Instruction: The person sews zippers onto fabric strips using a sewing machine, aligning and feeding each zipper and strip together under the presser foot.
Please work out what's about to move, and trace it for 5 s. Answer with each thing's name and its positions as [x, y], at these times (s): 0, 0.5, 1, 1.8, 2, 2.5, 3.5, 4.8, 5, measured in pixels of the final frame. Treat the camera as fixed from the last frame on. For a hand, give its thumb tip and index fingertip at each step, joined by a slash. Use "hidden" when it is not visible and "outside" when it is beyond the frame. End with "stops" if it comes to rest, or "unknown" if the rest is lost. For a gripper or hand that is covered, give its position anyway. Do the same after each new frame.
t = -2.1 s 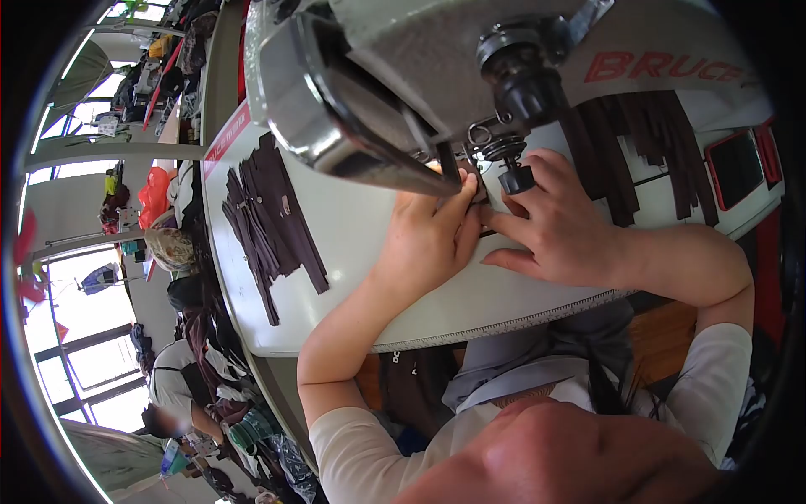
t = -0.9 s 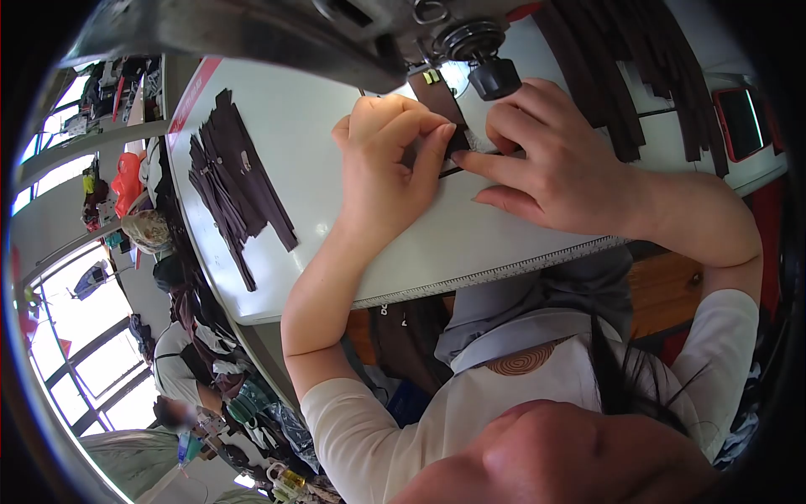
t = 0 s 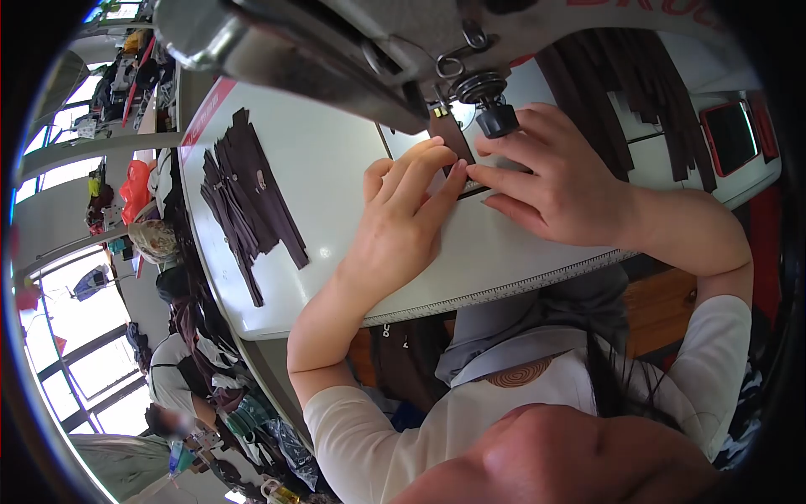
brown zipper with fabric strip: [450, 135] [447, 134] [428, 115] [332, 35] [331, 45] [331, 45] hidden hidden hidden
brown zipper: hidden hidden hidden hidden hidden [258, 154] [477, 217] [471, 212] [473, 211]
left hand: [423, 206]/[463, 168] [427, 205]/[455, 180] [417, 190]/[447, 158] [408, 155]/[421, 116] [283, 150]/[275, 140] [253, 176]/[248, 172] [438, 188]/[444, 146] [435, 179]/[447, 146] [433, 178]/[450, 144]
right hand: [495, 198]/[486, 173] [501, 198]/[483, 173] [486, 177]/[479, 153] [485, 168]/[458, 122] [491, 167]/[458, 123] [494, 169]/[464, 125] [500, 162]/[478, 134] [459, 42]/[451, 16] [479, 17]/[484, 6]

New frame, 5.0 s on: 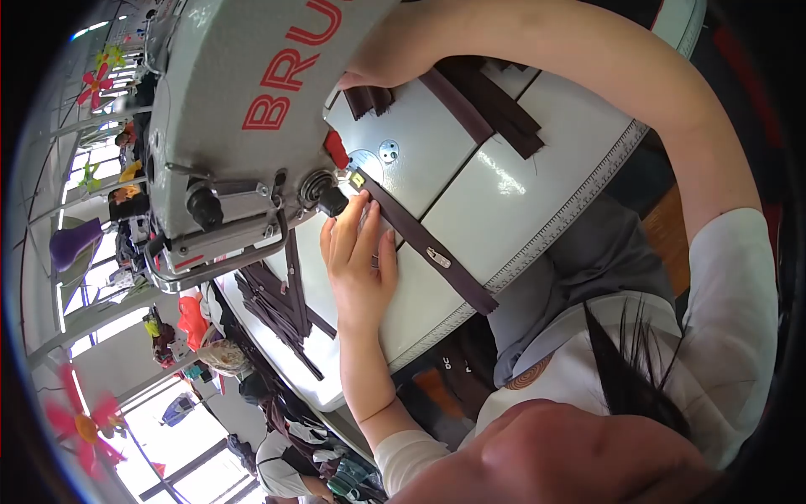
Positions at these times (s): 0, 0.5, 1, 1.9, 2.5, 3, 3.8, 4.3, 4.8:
brown zipper: [423, 242] [428, 244] [437, 259] [426, 256] [439, 289] [442, 293] [444, 296] stops
brown fabric strip: hidden [449, 90] [444, 300] [420, 272] [429, 257] [428, 256] [428, 256] [425, 250] [421, 251]
left hand: [380, 232]/[375, 202] [382, 234]/[372, 205] [419, 244]/[412, 214] [383, 252]/[358, 209] [392, 246]/[370, 208] [390, 239]/[369, 206] [390, 232]/[372, 206] [386, 226]/[369, 198] [374, 225]/[359, 199]
right hand: [346, 85]/[348, 70] [477, 108]/[475, 99] [485, 333]/[461, 328] [428, 249]/[398, 213] [444, 264]/[418, 226] [449, 259]/[425, 226] [449, 260]/[419, 225] [443, 252]/[409, 217] [437, 252]/[403, 216]

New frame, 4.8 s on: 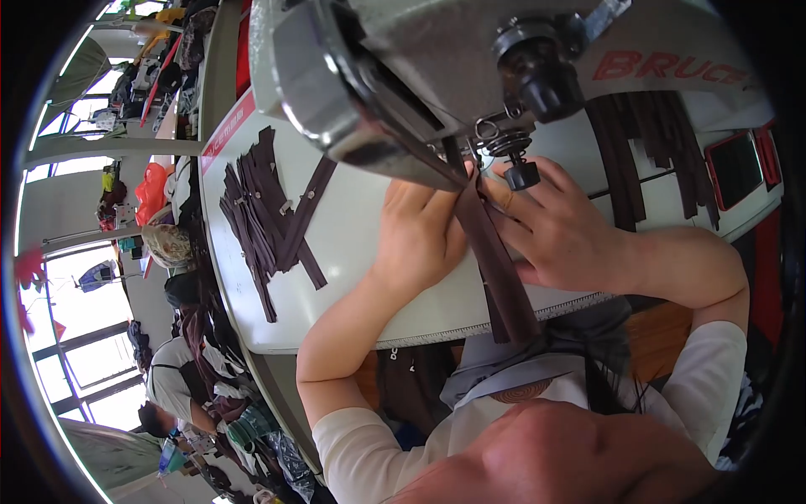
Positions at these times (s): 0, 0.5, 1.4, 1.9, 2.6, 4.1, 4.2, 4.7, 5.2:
brown zipper: [494, 315] [491, 253] [492, 258] [503, 312] [500, 312] [486, 243] [487, 249] [478, 225] [490, 255]
brown fabric strip: [492, 256] [464, 214] [470, 211] [488, 245] [486, 234] [490, 187] [489, 199] [489, 202] [484, 207]
left hand: [455, 202]/[462, 169] [467, 225]/[465, 217] [478, 234]/[474, 239] [469, 266]/[491, 229] [462, 249]/[484, 204] [463, 205]/[462, 192] [464, 209]/[472, 190] [448, 185]/[457, 177] [444, 186]/[452, 181]
right hand: [502, 264]/[495, 212] [517, 310]/[506, 267] [518, 314]/[506, 272] [522, 314]/[512, 277] [507, 302]/[498, 258] [504, 274]/[496, 240] [506, 276]/[501, 244] [505, 279]/[510, 250] [510, 285]/[514, 253]

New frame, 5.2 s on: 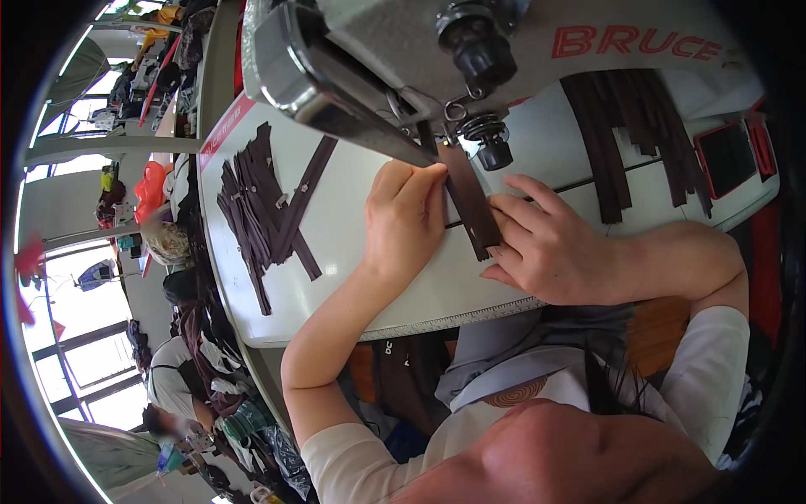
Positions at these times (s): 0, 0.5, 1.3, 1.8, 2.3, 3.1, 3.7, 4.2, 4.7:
brown zipper: [476, 243] [469, 230] [467, 217] [473, 238] [468, 212] [477, 232] [476, 231] [476, 230] [486, 233]
brown fabric strip: [470, 195] [468, 181] [465, 177] [475, 194] [445, 163] [455, 171] stops
left hand: [431, 176]/[438, 171] [440, 188]/[445, 179] [427, 133]/[422, 135] [441, 189]/[450, 163] [443, 179]/[442, 165] [461, 215]/[458, 209] [462, 215]/[460, 215] [457, 220]/[458, 212] [465, 245]/[475, 223]
right hand: [497, 272]/[501, 241] [499, 271]/[481, 238] [502, 271]/[476, 236] [497, 277]/[485, 244] [497, 273]/[485, 239] [506, 280]/[488, 250] stops

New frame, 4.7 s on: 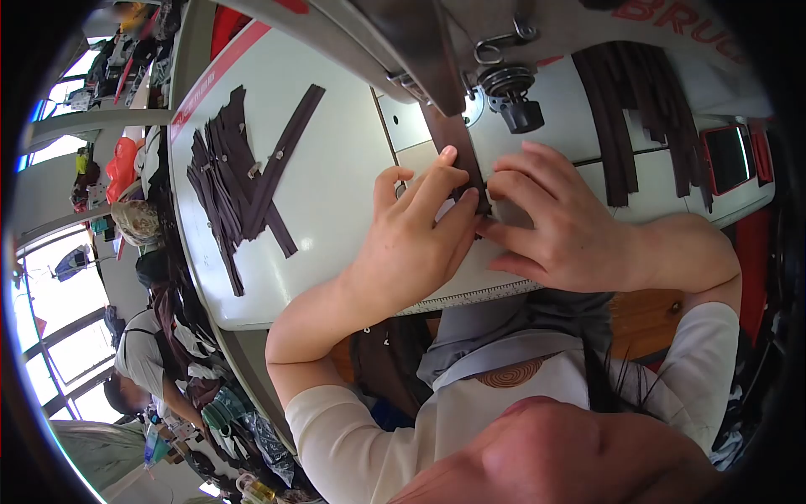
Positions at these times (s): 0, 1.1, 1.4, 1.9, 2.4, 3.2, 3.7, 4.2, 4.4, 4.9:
brown zipper: [484, 208] [471, 171] [466, 164] [457, 149] [464, 152] [467, 154] [465, 155] [460, 139] [453, 136] [421, 87]
brown fabric strip: [455, 144] [455, 139] [463, 146] [453, 123] [454, 125] [457, 131] [457, 132] [456, 125] [450, 129] [414, 78]
left hand: [459, 221]/[472, 196] [450, 187]/[467, 163] [447, 162]/[456, 143] [430, 134]/[433, 120] [447, 145]/[446, 135] [438, 170]/[459, 151] [430, 179]/[457, 156] [426, 176]/[453, 150] [409, 170]/[448, 139] [393, 145]/[429, 116]
right hand: [505, 263]/[490, 228] [491, 239]/[479, 197] [486, 219]/[474, 177] [488, 205]/[475, 167] [492, 210]/[477, 174] [491, 211]/[480, 175] [498, 171]/[494, 152] [494, 180]/[472, 149] [486, 172]/[483, 145] [478, 165]/[479, 123]

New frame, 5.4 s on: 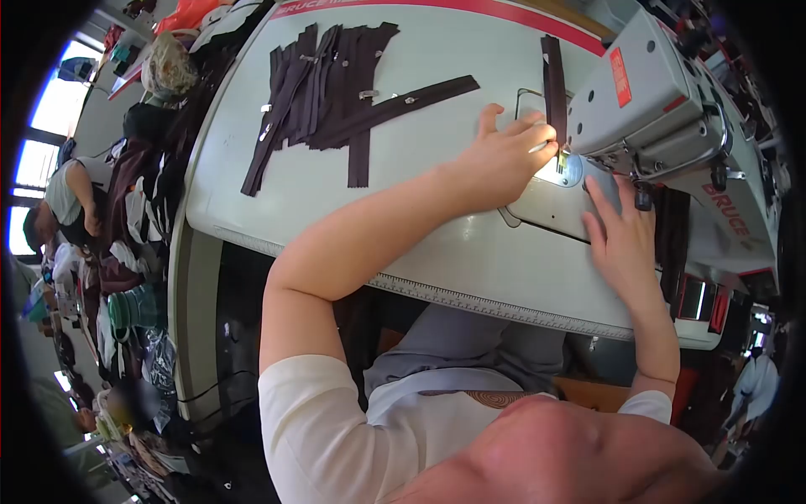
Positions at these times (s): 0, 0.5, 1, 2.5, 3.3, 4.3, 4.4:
brown zipper: [401, 103] [433, 93] [475, 126] [552, 242] [568, 261] [538, 295] [537, 299]
brown fabric strip: hidden hidden hidden [629, 232] [573, 266] [549, 264] [548, 262]
left hand: [516, 159]/[548, 146] [413, 104]/[404, 91] [462, 126]/[471, 124] [530, 210]/[556, 192] [534, 204]/[580, 186] [536, 213]/[568, 200] [532, 215]/[565, 199]
right hand: [589, 213]/[593, 182] [559, 133]/[548, 103] [616, 181]/[619, 175] [645, 202]/[650, 211] [588, 225]/[584, 254] [538, 264]/[561, 221] [540, 271]/[559, 231]

